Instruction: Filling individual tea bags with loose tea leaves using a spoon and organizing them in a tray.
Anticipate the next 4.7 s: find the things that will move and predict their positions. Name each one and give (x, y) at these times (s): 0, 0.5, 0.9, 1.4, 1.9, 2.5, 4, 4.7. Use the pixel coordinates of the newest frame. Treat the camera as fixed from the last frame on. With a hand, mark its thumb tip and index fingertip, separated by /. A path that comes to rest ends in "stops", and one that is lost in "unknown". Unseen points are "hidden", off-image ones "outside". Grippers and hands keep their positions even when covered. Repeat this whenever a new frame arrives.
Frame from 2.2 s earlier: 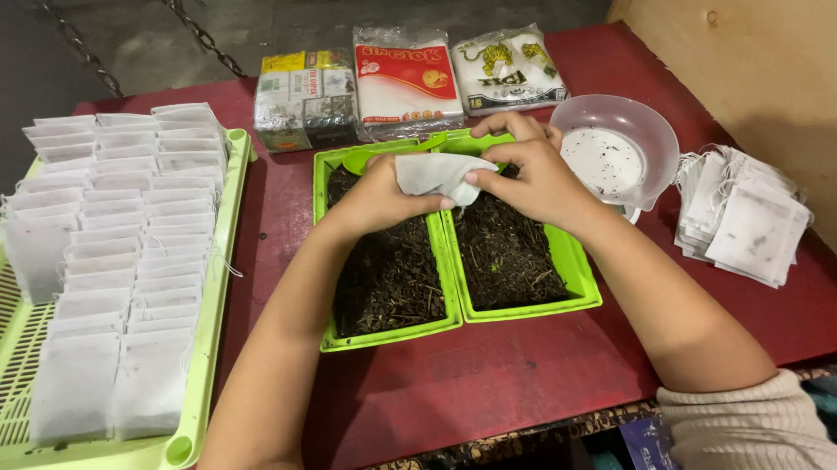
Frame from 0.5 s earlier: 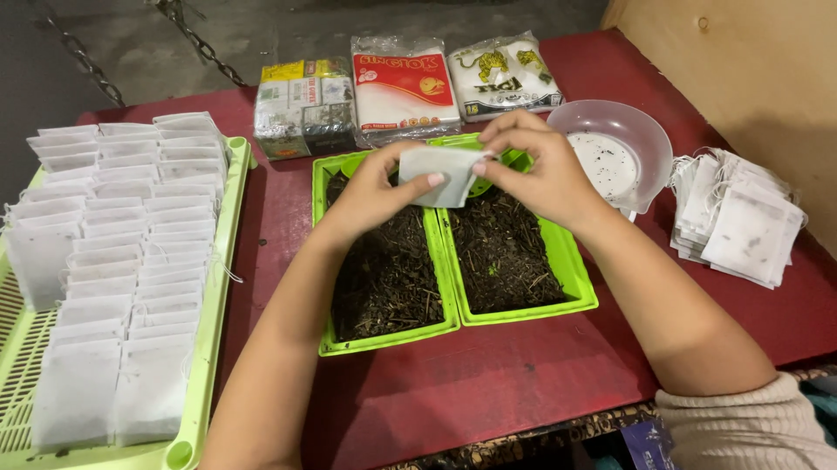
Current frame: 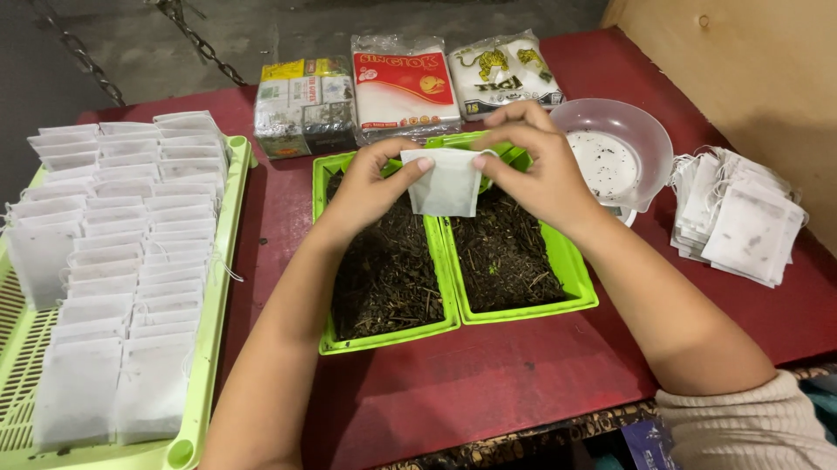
filled white tea bag: (443, 181) (439, 183) (440, 171) (437, 168) (437, 193) (436, 183) (436, 175) (593, 154)
left hand: (428, 162)/(430, 158) (429, 166)/(430, 160) (439, 185)/(431, 150) (436, 215)/(434, 167) (440, 214)/(443, 191) (447, 208)/(449, 177) (436, 188)/(436, 189) (303, 127)/(310, 135)
right hand: (476, 159)/(477, 148) (461, 187)/(470, 173) (460, 194)/(465, 180) (451, 209)/(460, 187) (455, 207)/(461, 192) (456, 193)/(462, 181) (465, 197)/(465, 187) (612, 160)/(627, 156)

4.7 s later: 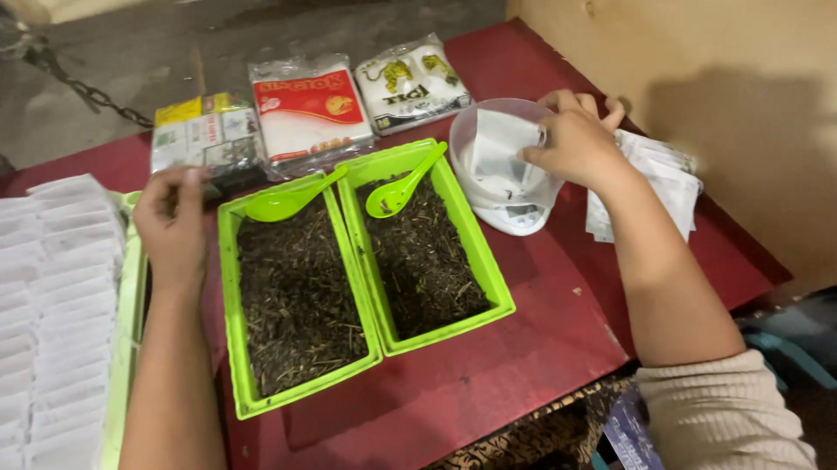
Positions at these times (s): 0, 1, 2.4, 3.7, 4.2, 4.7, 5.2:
filled white tea bag: (504, 150) (507, 150) (504, 148) (257, 282) (113, 372) outside outside
left hand: (192, 172)/(202, 179) (289, 205)/(280, 163) (384, 309)/(376, 246) (268, 296)/(274, 263) (141, 407)/(132, 391) outside outside
right hand: (520, 154)/(536, 147) (531, 135)/(531, 127) (515, 135)/(513, 122) (275, 273)/(250, 202) (136, 363)/(140, 347) (15, 452)/(38, 435) (35, 457)/(55, 449)

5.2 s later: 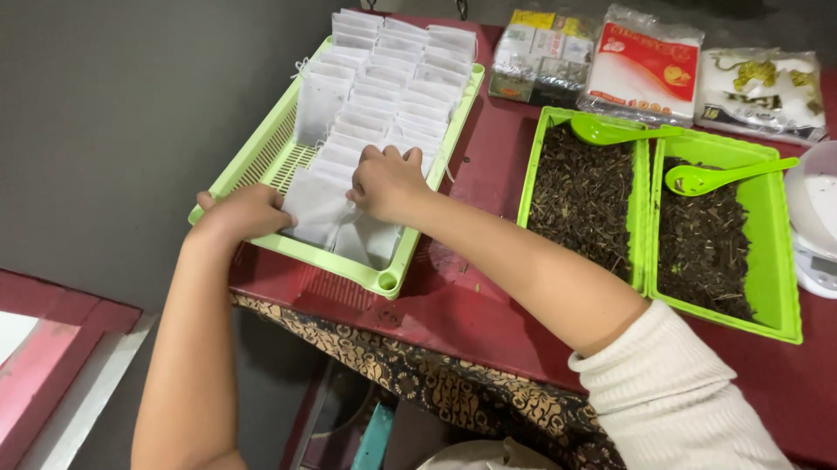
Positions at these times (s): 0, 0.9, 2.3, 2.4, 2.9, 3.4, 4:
filled white tea bag: (318, 205) (321, 209) (325, 196) (324, 192) (310, 198) (306, 188) (303, 117)
left hand: (289, 221)/(286, 218) (292, 222)/(292, 204) (314, 207)/(298, 202) (316, 204)/(296, 200) (297, 218)/(301, 203) (288, 201)/(298, 181) (276, 125)/(280, 104)
right hand: (357, 197)/(363, 201) (355, 240)/(346, 237) (378, 247)/(369, 223) (376, 246)/(368, 221) (365, 250)/(372, 222) (370, 243)/(370, 210) (370, 243)/(374, 210)

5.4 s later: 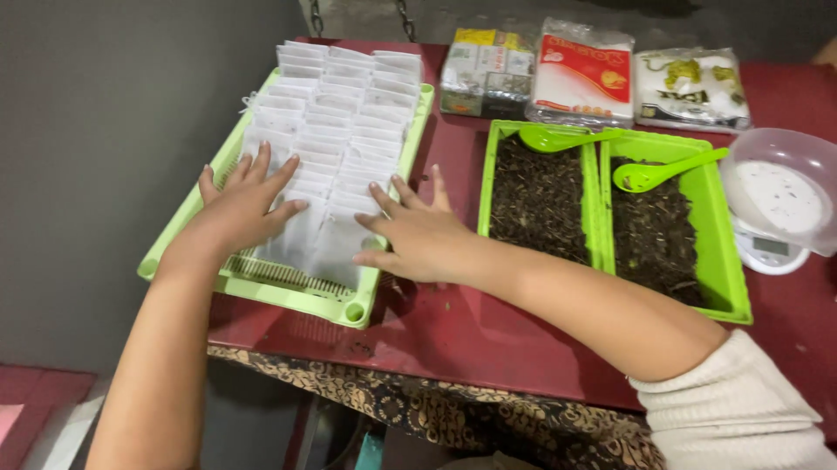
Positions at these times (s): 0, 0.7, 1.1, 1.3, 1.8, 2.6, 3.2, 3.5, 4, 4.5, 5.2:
empty white tea bag: hidden outside outside outside outside (756, 307) (724, 210) (694, 131) (634, 146) (639, 154) (626, 171)
left hand: (297, 203)/(296, 160) (579, 279)/(595, 208) (595, 314)/(636, 266) (606, 308)/(613, 281) (627, 311)/(607, 281) (622, 309)/(602, 287) (668, 218)/(670, 153) (658, 117)/(653, 116) (627, 130)/(621, 129) (625, 135)/(655, 102) (609, 159)/(611, 152)
right hand: (353, 259)/(360, 220) outside outside outside outside (749, 270)/(714, 253) (708, 168)/(686, 164) (678, 102)/(677, 68) (654, 145)/(647, 135) (643, 157)/(647, 153) (643, 167)/(643, 164)

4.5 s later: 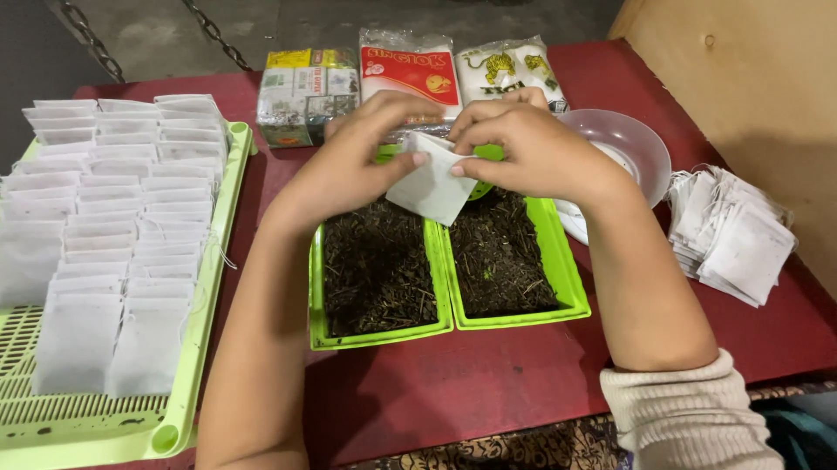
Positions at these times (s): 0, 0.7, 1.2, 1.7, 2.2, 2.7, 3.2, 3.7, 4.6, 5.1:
empty white tea bag: (433, 180) (434, 196) (432, 190) (428, 191) (435, 197) (435, 193) (434, 203) (429, 131) (372, 131) (373, 132)
left hand: (424, 157)/(442, 118) (424, 181)/(426, 172) (431, 175)/(429, 168) (427, 174)/(422, 159) (431, 177)/(426, 163) (437, 188)/(428, 172) (445, 181)/(424, 174) (449, 175)/(422, 68) (402, 157)/(385, 79) (404, 158)/(389, 80)
right hand: (452, 174)/(459, 168) (458, 183)/(460, 179) (454, 196)/(466, 190) (455, 197)/(465, 187) (449, 197)/(466, 182) (457, 186)/(465, 178) (462, 200)/(463, 182) (456, 156)/(462, 159) (506, 163)/(494, 161) (500, 166)/(501, 155)

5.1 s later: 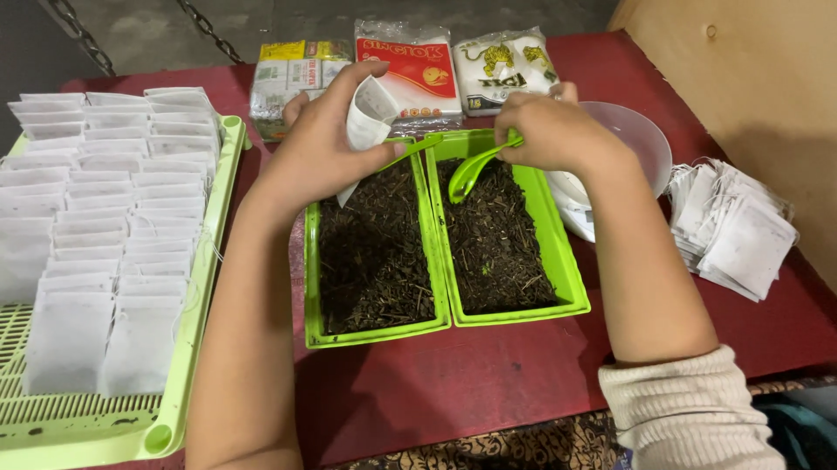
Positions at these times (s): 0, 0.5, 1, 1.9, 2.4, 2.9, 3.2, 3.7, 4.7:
empty white tea bag: (369, 124) (371, 125) (370, 125) (369, 128) (368, 129) (362, 128) (363, 128) (367, 130) (403, 143)
green plastic spoon: (476, 167) (469, 164) (472, 167) (471, 180) (475, 179) (477, 169) (475, 170) (491, 169) (500, 175)
left hand: (401, 151)/(385, 71) (400, 152)/(385, 73) (397, 153)/(382, 74) (393, 156)/(381, 81) (394, 157)/(381, 81) (387, 156)/(376, 81) (387, 157)/(375, 81) (392, 159)/(380, 84) (430, 175)/(428, 98)
right hand: (500, 159)/(501, 148) (488, 162)/(490, 148) (492, 168)/(493, 153) (489, 177)/(491, 163) (494, 177)/(495, 163) (499, 167)/(498, 153) (496, 172)/(494, 155) (503, 162)/(504, 151) (523, 159)/(517, 152)

